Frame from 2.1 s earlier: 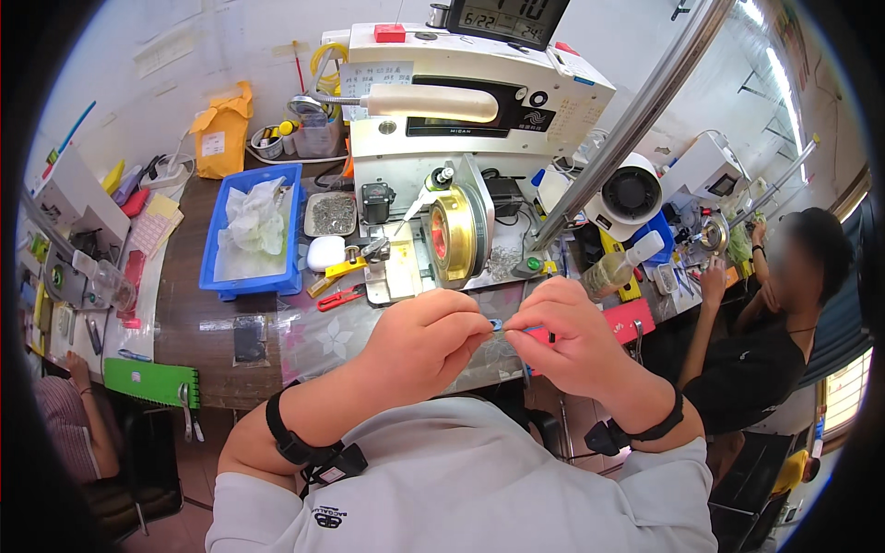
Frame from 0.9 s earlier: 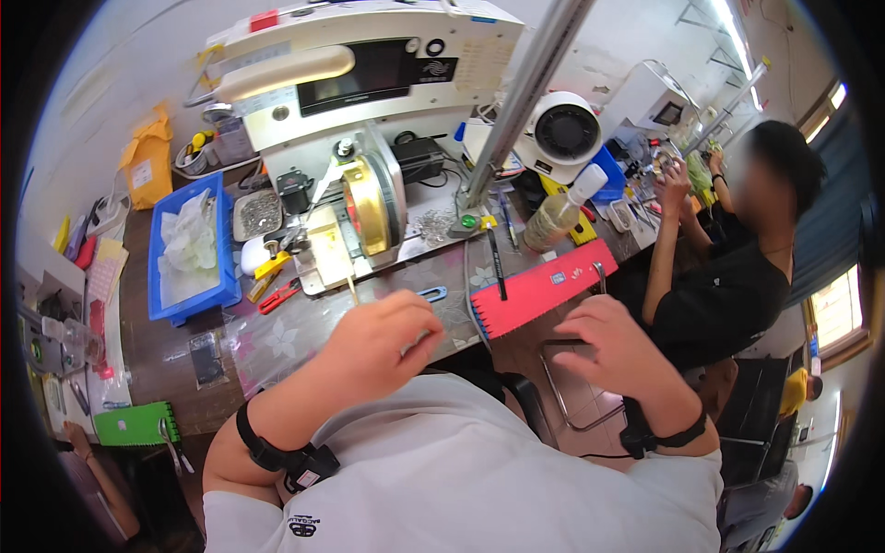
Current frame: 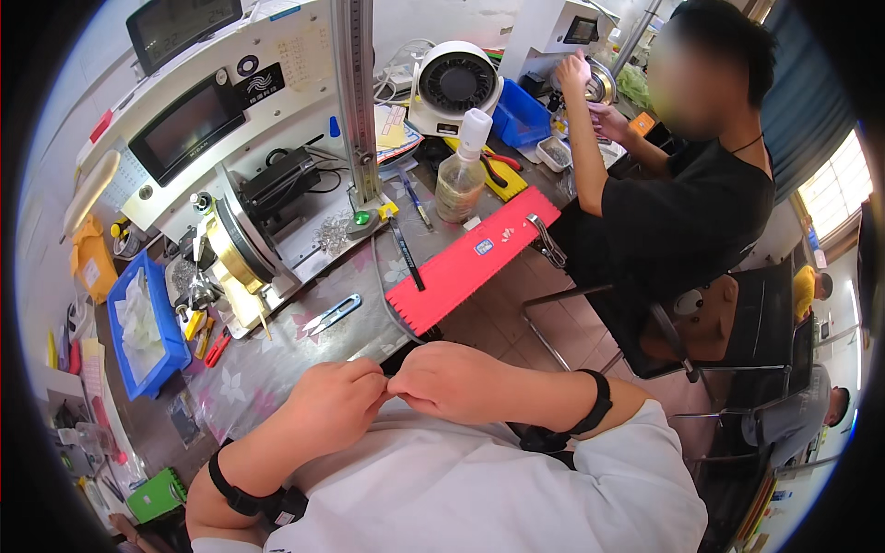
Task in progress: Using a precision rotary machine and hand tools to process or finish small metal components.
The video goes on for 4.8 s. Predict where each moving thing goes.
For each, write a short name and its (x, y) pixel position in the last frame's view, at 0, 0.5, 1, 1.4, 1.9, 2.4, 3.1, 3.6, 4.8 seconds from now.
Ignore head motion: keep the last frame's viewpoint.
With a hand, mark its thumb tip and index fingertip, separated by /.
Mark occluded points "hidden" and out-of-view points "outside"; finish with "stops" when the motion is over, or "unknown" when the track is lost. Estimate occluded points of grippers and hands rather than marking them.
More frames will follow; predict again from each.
small metal fishing hook with thin line: (387, 383) (405, 376) hidden hidden hidden hidden hidden hidden (318, 357)
left hand: (382, 400)/(380, 393) (406, 406)/(399, 387) (400, 396)/(396, 377) (401, 401)/(399, 381) (389, 394)/(388, 378) (338, 398)/(337, 382) (331, 393)/(332, 380) (332, 388)/(332, 375) (316, 373)/(316, 359)
right hand: (409, 398)/(398, 391) (425, 392)/(416, 383) (522, 256)/(523, 247) (522, 259)/(523, 251) (596, 242)/(585, 245) (356, 266)/(350, 255) (355, 256)/(354, 251) (351, 314)/(349, 304) (328, 367)/(329, 364)

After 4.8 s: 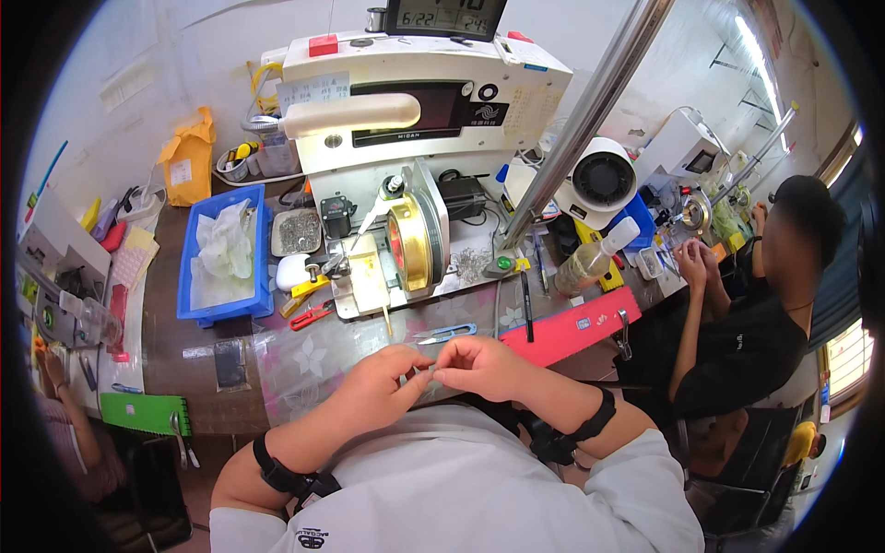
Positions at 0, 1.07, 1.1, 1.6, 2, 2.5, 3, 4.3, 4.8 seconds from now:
small metal fishing hook with thin line: (433, 366) (446, 341) (446, 338) (471, 332) (439, 341) (430, 348) (434, 350) (368, 261) (365, 264)
left hand: (428, 380)/(429, 367) (437, 357)/(435, 347) (436, 355)/(434, 343) (369, 258)/(360, 245) (346, 273)/(343, 268) (356, 280)/(354, 275) (357, 321)/(362, 313) (321, 303)/(306, 299) (320, 309)/(316, 306)
right hand: (438, 378)/(439, 376) (445, 344)/(442, 341) (447, 341)/(445, 338) (466, 336)/(469, 337) (444, 349)/(444, 350) (434, 355)/(436, 354) (436, 363)/(438, 363) (365, 260)/(368, 263) (362, 262)/(364, 266)

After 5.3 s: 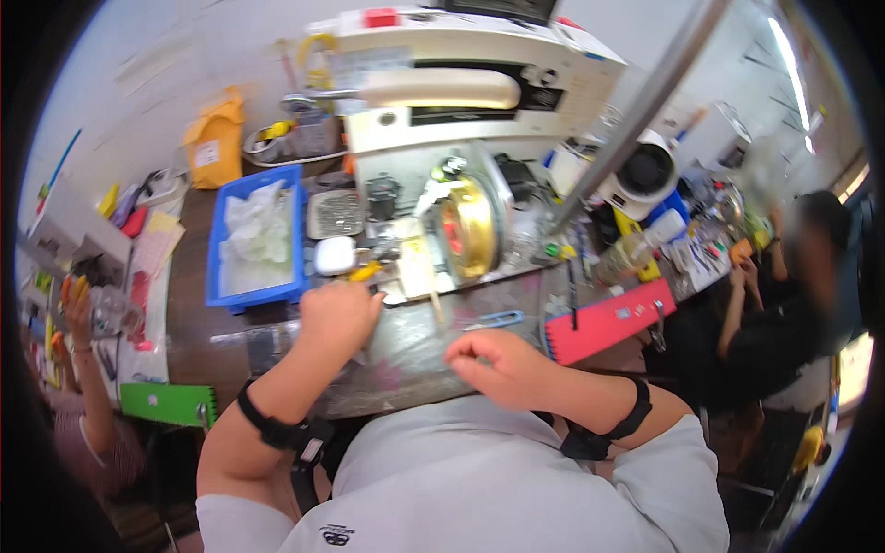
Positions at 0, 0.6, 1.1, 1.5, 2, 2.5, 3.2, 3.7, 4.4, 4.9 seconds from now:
small metal fishing hook with thin line: hidden hidden hidden hidden (532, 384) (539, 367) (552, 332) hidden hidden hidden
left hand: (376, 300)/(354, 305) (480, 369)/(454, 372) (487, 371)/(466, 372) (492, 378)/(479, 374) (522, 391)/(531, 383) (377, 280)/(378, 279) (535, 336)/(537, 331) (523, 348)/(528, 324) (501, 354)/(508, 342) (504, 364)/(512, 353)
right hand: (454, 357)/(448, 356) (627, 341)/(628, 340) (620, 336)/(625, 336) (633, 339)/(638, 340) (540, 387)/(549, 385) (643, 327)/(634, 328) (566, 340)/(575, 331) (736, 139)/(738, 131) unknown

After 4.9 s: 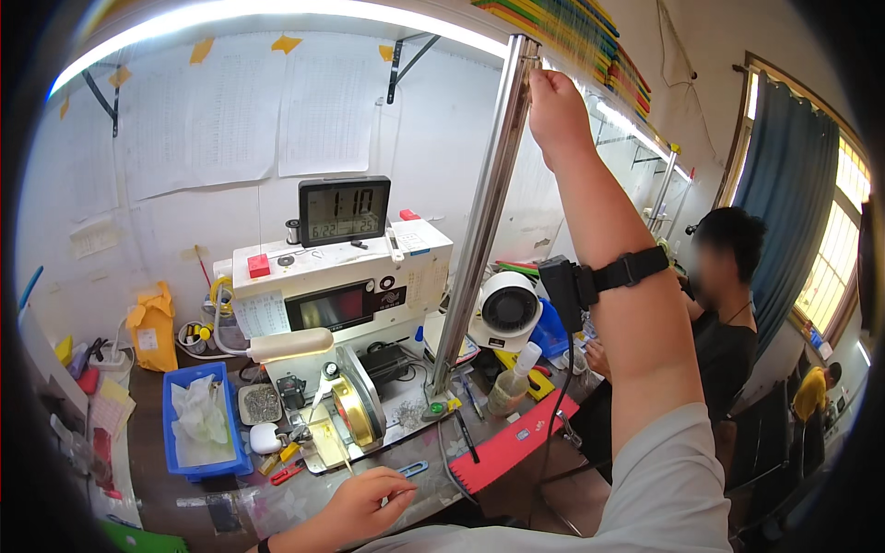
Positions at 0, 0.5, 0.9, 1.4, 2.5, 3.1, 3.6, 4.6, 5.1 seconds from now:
left hand: (410, 498)/(413, 489) (408, 504)/(411, 497) (413, 506)/(416, 497) (413, 504)/(415, 496) (359, 479)/(355, 477) (342, 454)/(342, 426) (355, 441)/(353, 430) (288, 445)/(289, 454) (290, 422)/(295, 422)
right hand: (535, 74)/(530, 83) (468, 350)/(464, 357) (474, 368)/(466, 377) (458, 364)/(458, 373) (410, 431)/(411, 424) (371, 408)/(361, 403) (373, 412)/(369, 407) (409, 407)/(409, 388) (348, 514)/(336, 500)

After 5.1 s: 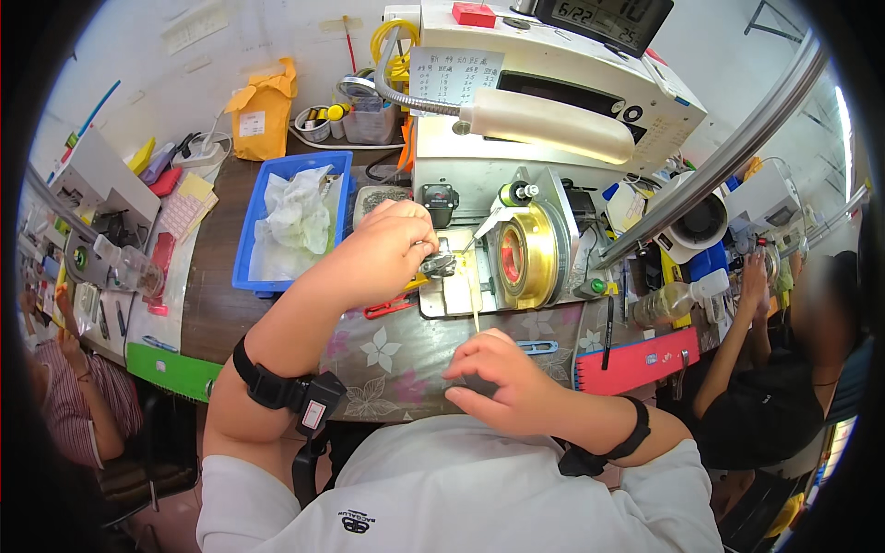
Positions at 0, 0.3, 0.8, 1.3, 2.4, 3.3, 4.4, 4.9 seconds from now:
left hand: (426, 250)/(432, 251) (427, 260)/(436, 255) (432, 261)/(427, 259) (438, 241)/(435, 236) (469, 310)/(464, 302) (452, 308)/(451, 301) stops
right hand: (455, 397)/(449, 375) (442, 319)/(436, 316) (442, 324)/(437, 322) (464, 252)/(455, 258) (464, 331)/(465, 335) (474, 312)/(473, 337) (481, 352)/(487, 378) (512, 344)/(496, 350)

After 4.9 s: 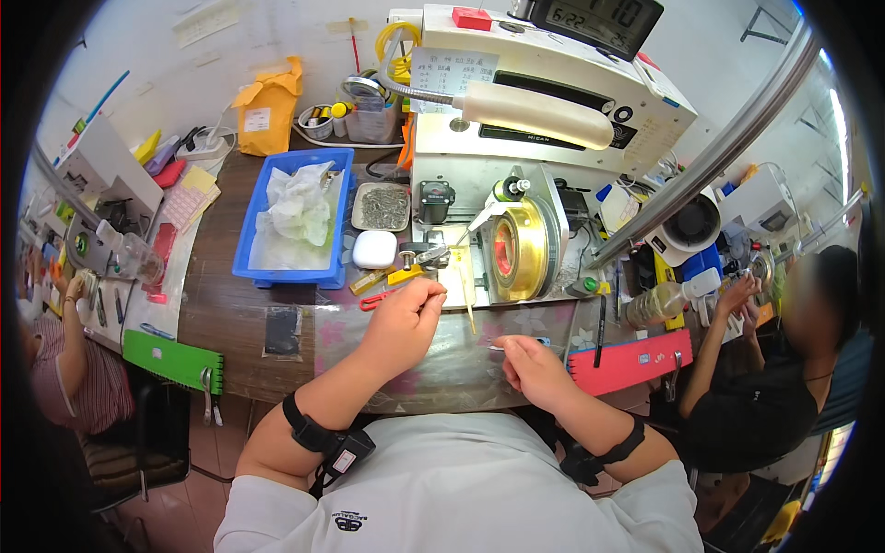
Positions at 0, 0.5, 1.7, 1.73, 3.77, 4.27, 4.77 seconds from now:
left hand: (441, 300)/(439, 295) (438, 298)/(435, 292) (399, 344)/(397, 346) stops
right hand: (505, 340)/(490, 346) (532, 356)/(518, 364) (604, 329)/(606, 328) stops

